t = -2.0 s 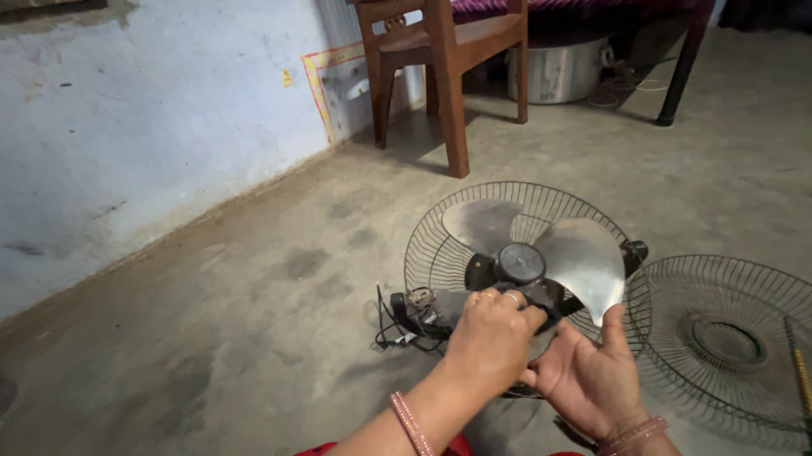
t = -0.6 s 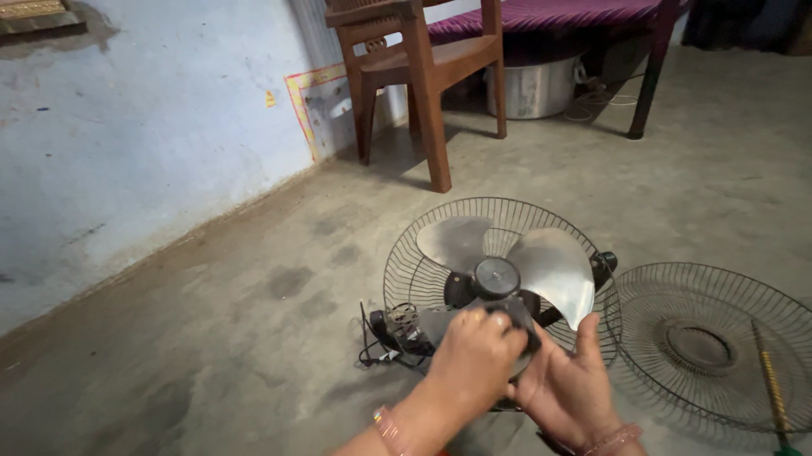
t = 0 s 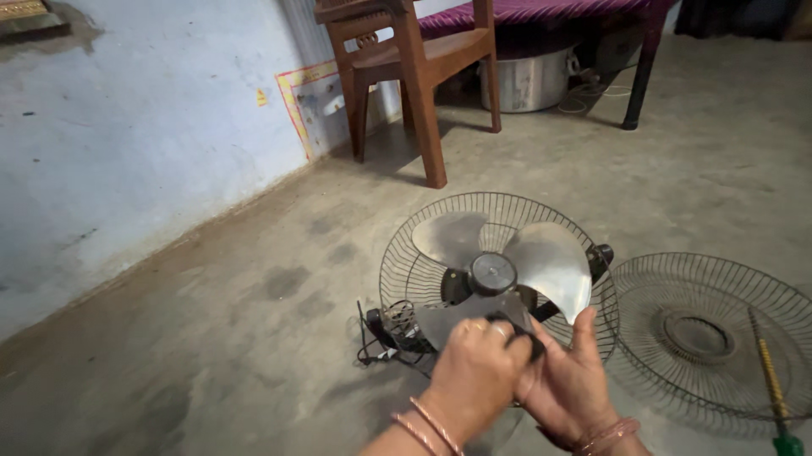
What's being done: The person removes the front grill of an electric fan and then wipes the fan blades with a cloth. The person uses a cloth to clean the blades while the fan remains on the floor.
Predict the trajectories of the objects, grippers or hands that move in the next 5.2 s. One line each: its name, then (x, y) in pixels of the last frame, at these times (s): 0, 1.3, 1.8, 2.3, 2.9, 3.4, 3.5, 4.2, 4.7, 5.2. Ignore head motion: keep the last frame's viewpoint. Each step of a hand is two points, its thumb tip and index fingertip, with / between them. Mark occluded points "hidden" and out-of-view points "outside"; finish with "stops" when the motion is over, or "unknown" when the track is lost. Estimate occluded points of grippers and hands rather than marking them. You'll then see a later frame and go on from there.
dark cleaning cloth: (520, 337) (512, 344) (507, 353) (514, 351) (514, 346) (496, 331) (498, 312) (486, 292) (499, 272) (485, 292)
left hand: (518, 357)/(519, 349) (508, 366)/(516, 348) (508, 376)/(514, 356) (510, 376)/(517, 356) (512, 374)/(516, 358) (502, 362)/(504, 346) (507, 345)/(512, 332) (493, 314)/(493, 307) (498, 298)/(498, 286) (491, 315)/(489, 309)
right hand: (593, 310)/(503, 309) (579, 313)/(499, 310) (583, 309)/(496, 304) (591, 307)/(498, 303) (593, 309)/(503, 306) (529, 324)/(505, 294) (521, 334)/(504, 298) (517, 350)/(503, 305) stops

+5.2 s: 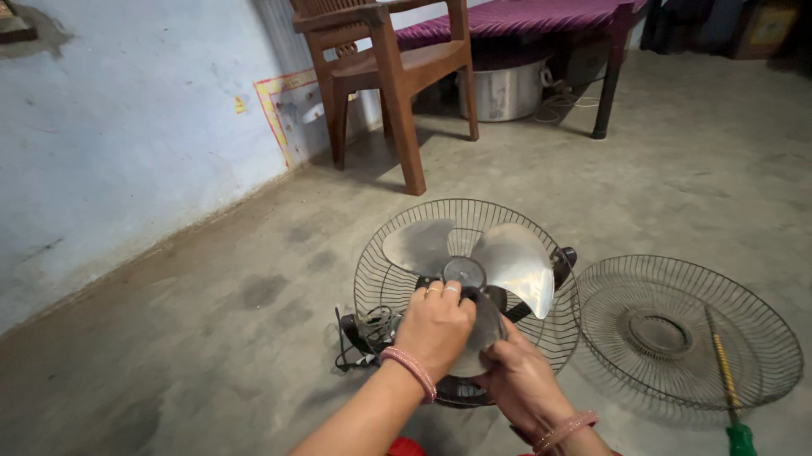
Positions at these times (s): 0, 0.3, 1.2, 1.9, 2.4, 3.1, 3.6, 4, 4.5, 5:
dark cleaning cloth: (457, 294) (453, 294) (456, 298) (475, 293) (475, 295) (450, 300) (421, 296) (466, 330) (452, 337) (426, 323)
left hand: (462, 316)/(461, 310) (464, 312)/(460, 309) (456, 316)/(456, 312) (473, 312)/(475, 307) (479, 316)/(479, 311) (463, 319)/(458, 309) (428, 319)/(423, 318) (471, 361)/(474, 348) (468, 371)/(467, 354) (449, 354)/(446, 335)

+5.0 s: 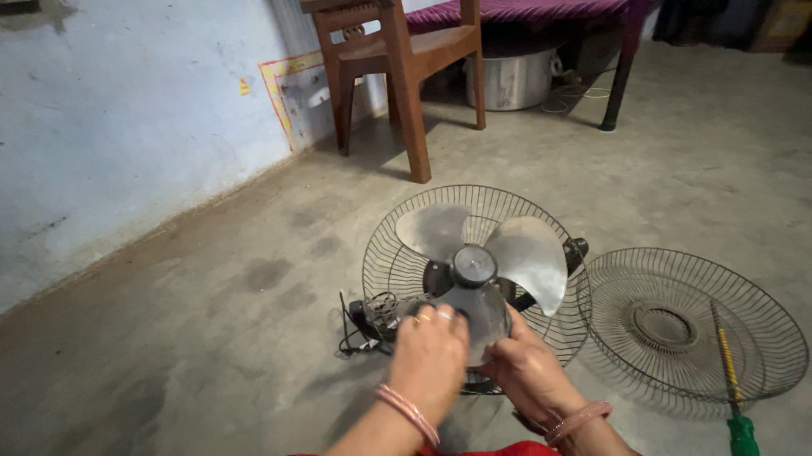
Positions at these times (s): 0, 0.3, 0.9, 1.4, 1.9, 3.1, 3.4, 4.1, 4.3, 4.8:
dark cleaning cloth: (434, 312) (419, 300) (427, 279) (439, 280) hidden (429, 282) (398, 313) (497, 341) (493, 335) (492, 309)
left hand: (457, 343)/(453, 323) (434, 329)/(435, 309) (427, 306)/(436, 299) (427, 294)/(427, 288) (395, 304)/(390, 301) (425, 308)/(430, 303) (389, 274)/(398, 266) (496, 267)/(491, 270) (478, 262)/(477, 258) (477, 269)/(477, 269)
right hand: (490, 343)/(478, 298) (488, 343)/(477, 296) (491, 346)/(478, 296) (494, 347)/(482, 297) (496, 347)/(483, 299) (501, 340)/(488, 292) (500, 339)/(489, 298) (515, 314)/(498, 292) (502, 328)/(503, 283) (510, 324)/(508, 303)

